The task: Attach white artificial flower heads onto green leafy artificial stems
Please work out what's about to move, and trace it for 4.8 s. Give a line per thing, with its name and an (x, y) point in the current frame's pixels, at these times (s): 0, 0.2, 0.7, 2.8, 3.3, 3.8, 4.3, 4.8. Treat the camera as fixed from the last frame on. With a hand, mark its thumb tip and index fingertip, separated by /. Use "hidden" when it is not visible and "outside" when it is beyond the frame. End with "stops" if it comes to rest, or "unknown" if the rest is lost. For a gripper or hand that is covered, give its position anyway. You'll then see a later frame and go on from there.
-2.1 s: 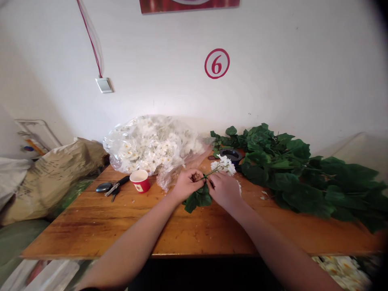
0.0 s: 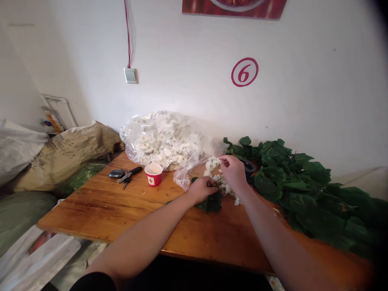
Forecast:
green leafy stem with white blossoms: (215, 196) (215, 194) (216, 194) hidden (208, 204) (210, 200) (214, 195) (214, 193)
white artificial flower head: (212, 165) (217, 165) (218, 166) hidden (205, 180) (210, 175) (238, 157) (242, 158)
left hand: (217, 190)/(214, 187) (218, 188)/(214, 186) (218, 178)/(212, 168) unknown
right hand: (223, 162)/(219, 159) (226, 164)/(223, 161) (226, 170)/(226, 162) (227, 171)/(224, 165) (205, 189)/(207, 165) (210, 179)/(207, 175) (241, 156)/(239, 156) (243, 157)/(242, 158)

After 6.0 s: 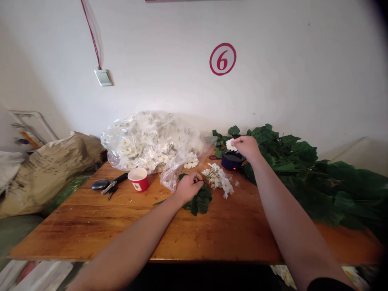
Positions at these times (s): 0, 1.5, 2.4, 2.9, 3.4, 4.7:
white artificial flower head: (231, 145) (228, 163) (226, 165) (225, 165) (222, 167) (216, 150)
left hand: (202, 182)/(202, 183) (203, 182)/(202, 183) (206, 181)/(204, 182) (206, 181)/(203, 185) (205, 182)/(203, 187) (206, 186)/(205, 172)
right hand: (232, 142)/(232, 144) (229, 160)/(228, 162) (225, 162)/(228, 164) (222, 172)/(222, 166) (223, 175)/(221, 168) (218, 167)/(222, 170)

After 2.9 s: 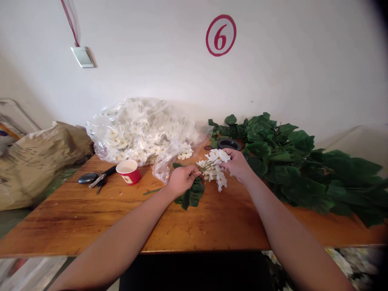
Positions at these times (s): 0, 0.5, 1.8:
white artificial flower head: (219, 156) (216, 158) (210, 141)
left hand: (199, 173)/(196, 177) (198, 174)/(196, 178) (199, 178)/(198, 164)

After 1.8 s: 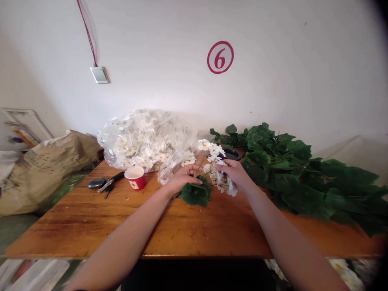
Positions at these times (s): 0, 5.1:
left hand: (202, 183)/(202, 170) (198, 178)/(199, 183)

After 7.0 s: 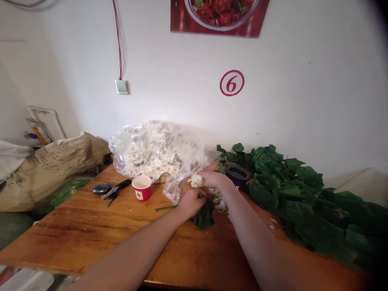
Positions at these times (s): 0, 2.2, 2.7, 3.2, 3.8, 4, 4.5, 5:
white artificial flower head: (196, 180) (207, 194) (194, 181) (200, 186) (202, 189) (202, 191) (243, 163) (238, 164)
white artificial flower cluster: hidden (205, 170) hidden hidden (200, 180) stops
left hand: (205, 199)/(207, 200) (215, 204)/(212, 194) (206, 189)/(205, 184) (208, 194)/(209, 190) (211, 196)/(213, 190) (211, 196)/(212, 189) (213, 197)/(210, 201) (213, 198)/(210, 203)
right hand: (203, 185)/(197, 179) (207, 171)/(205, 166) (194, 186)/(193, 173) (204, 193)/(202, 184) (205, 191)/(208, 192) (206, 191)/(207, 194) (245, 165)/(245, 170) (239, 164)/(241, 168)

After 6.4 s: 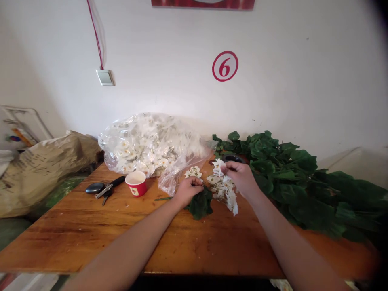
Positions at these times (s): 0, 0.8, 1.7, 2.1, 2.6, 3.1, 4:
right hand: (221, 166)/(221, 170) (217, 173)/(221, 179) (219, 173)/(220, 177) (218, 173)/(221, 177) (218, 173)/(221, 178) (219, 173)/(221, 177) (213, 186)/(217, 181)

